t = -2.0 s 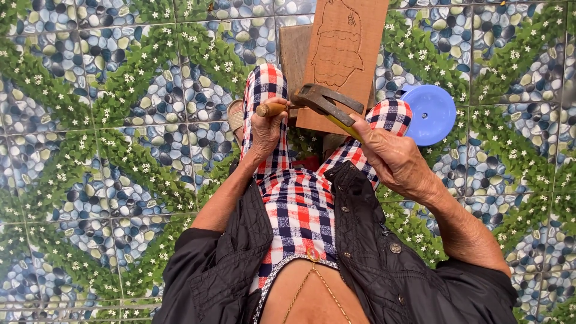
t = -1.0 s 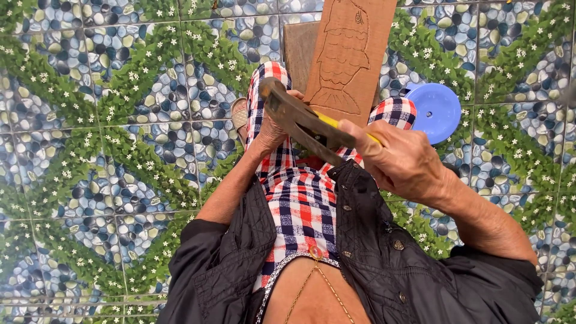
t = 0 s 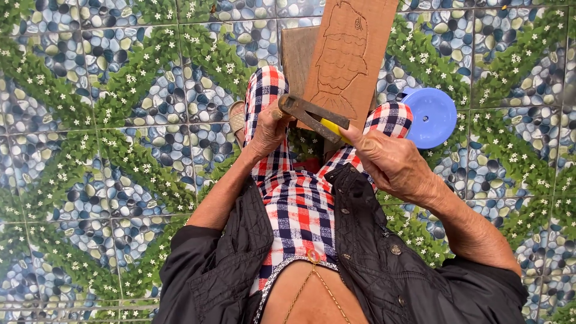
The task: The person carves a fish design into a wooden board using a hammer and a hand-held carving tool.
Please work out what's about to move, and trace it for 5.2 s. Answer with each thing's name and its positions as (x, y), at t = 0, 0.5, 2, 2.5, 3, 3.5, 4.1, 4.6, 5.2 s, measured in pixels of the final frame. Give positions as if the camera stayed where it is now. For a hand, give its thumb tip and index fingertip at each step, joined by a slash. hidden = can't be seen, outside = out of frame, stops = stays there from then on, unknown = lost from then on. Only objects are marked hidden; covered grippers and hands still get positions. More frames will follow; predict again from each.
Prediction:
claw hammer with yellow and black handle: (337, 131) (336, 132) (348, 122) (345, 124) (321, 130) (337, 123) (333, 129) (319, 122) (339, 116)
wooden-handled carving chisel: (280, 112) (281, 113) (278, 109) (284, 109) (292, 103) (280, 105) stops
left hand: (293, 115)/(294, 115) (295, 114)/(297, 112) (287, 109)/(289, 104) (295, 110)/(295, 108) (303, 116)/(303, 98) (291, 105)/(290, 102) (287, 108)/(288, 105) (293, 105)/(300, 107) (288, 103)/(288, 97)
right hand: (362, 148)/(341, 125) (362, 149)/(343, 127) (368, 148)/(353, 122) (367, 149)/(352, 124) (349, 143)/(321, 123) (361, 143)/(341, 119) (362, 144)/(340, 122) (351, 134)/(321, 110) (366, 140)/(345, 113)

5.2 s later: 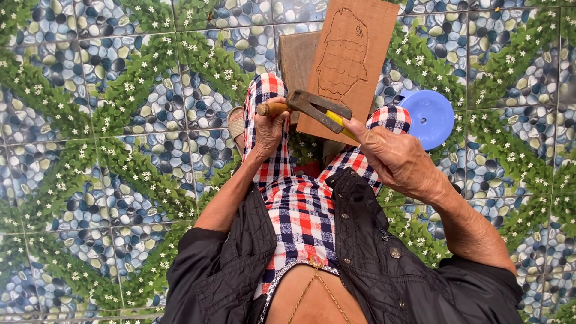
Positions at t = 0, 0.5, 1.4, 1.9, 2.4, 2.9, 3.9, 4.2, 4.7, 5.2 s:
claw hammer with yellow and black handle: (340, 121) (331, 126) (333, 110) (332, 113) (331, 115) (319, 112) (324, 113) (307, 95) (293, 91) (291, 78)
wooden-handled carving chisel: (275, 109) (276, 107) (277, 104) (280, 104) (281, 101) (281, 102) (268, 94) (272, 95) (274, 95) (282, 93)
left hand: (288, 108)/(287, 102) (290, 103)/(292, 101) (288, 103)/(286, 96) (292, 105)/(290, 101) (292, 103)/(289, 103) (294, 101)/(293, 106) (282, 98)/(281, 92) (286, 94)/(286, 94) (285, 94)/(285, 91) (285, 95)/(288, 87)
right hand: (367, 144)/(346, 118) (364, 142)/(336, 122) (359, 130)/(338, 103) (360, 131)/(339, 105) (361, 132)/(338, 107) (348, 124)/(322, 99) (353, 127)/(330, 102) (341, 109)/(308, 87) (325, 99)/(294, 80) (312, 78)/(274, 60)

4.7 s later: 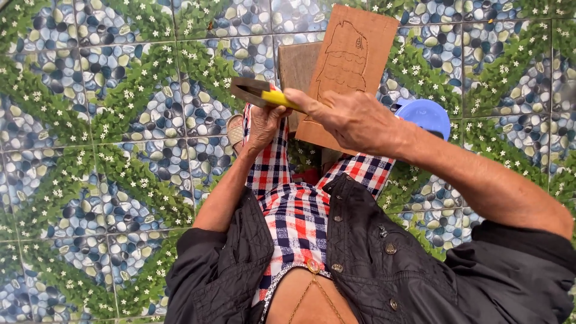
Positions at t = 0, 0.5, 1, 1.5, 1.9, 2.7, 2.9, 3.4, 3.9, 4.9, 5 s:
claw hammer with yellow and black handle: (292, 102) (290, 89) (300, 82) (297, 88) (292, 83) (291, 74) (298, 80) (285, 69) (306, 57) (284, 71) (291, 79)
right hand: (324, 110)/(293, 91) (311, 90)/(274, 72) (308, 89)/(298, 72) (296, 89)/(309, 92) (290, 84)/(306, 87) (286, 78)/(302, 79) (290, 82)/(309, 81) (284, 72)/(297, 72) (305, 59)/(312, 57) (279, 75)/(295, 72) (282, 81)/(297, 77)

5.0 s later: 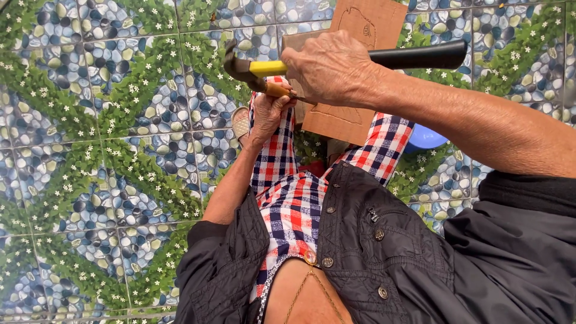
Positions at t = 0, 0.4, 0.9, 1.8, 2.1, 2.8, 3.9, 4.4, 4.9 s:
claw hammer with yellow and black handle: (297, 66) (303, 61) (299, 62) (309, 64) (309, 63) (327, 68) (311, 56) (301, 57) (309, 51)
right hand: (288, 68)/(304, 64) (293, 62)/(311, 58) (295, 65)/(306, 59) (299, 65)/(318, 62) (301, 65)/(321, 65) (324, 67)/(336, 70) (304, 60)/(321, 54) (295, 61)/(311, 58) (302, 53)/(318, 49)

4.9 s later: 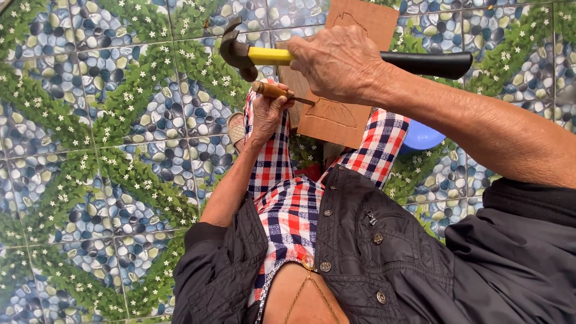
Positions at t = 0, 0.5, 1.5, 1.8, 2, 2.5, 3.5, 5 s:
claw hammer with yellow and black handle: (301, 58) (299, 68) (302, 68) (303, 67) (300, 66) (299, 67) (274, 67) (298, 74)
right hand: (294, 60)/(309, 56) (293, 70)/(307, 67) (298, 70)/(310, 67) (298, 70)/(312, 65) (296, 70)/(310, 64) (296, 69)/(309, 64) (274, 71)/(286, 66) (293, 76)/(305, 70)

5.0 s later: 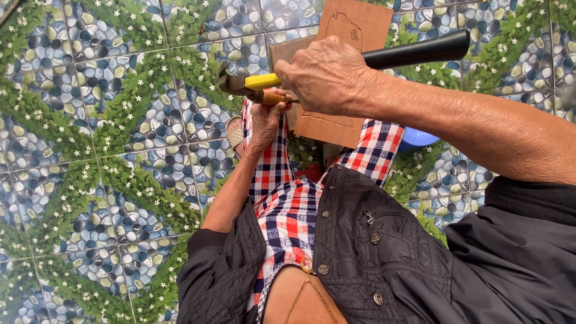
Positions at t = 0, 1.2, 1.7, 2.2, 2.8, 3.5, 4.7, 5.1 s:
claw hammer with yellow and black handle: (292, 76) (283, 65) (293, 68) (287, 54) (303, 44) (310, 44) (353, 41) (307, 64)
wooden-handled carving chisel: (277, 99) (279, 94) (280, 90) (283, 86) (289, 82) (289, 83) (283, 89) (288, 91)
left hand: (283, 100)/(284, 93) (286, 96)/(286, 89) (286, 92)/(287, 86) (287, 87)/(289, 80) (290, 82)/(292, 75) (290, 83)/(293, 76) (284, 89)/(285, 82) (287, 90)/(288, 83)
right hand: (287, 79)/(298, 73) (279, 75)/(291, 63) (287, 75)/(297, 65) (280, 62)/(298, 54) (295, 43)/(311, 46) (304, 44)/(316, 42) (339, 39)/(353, 40) (299, 63)/(309, 59)

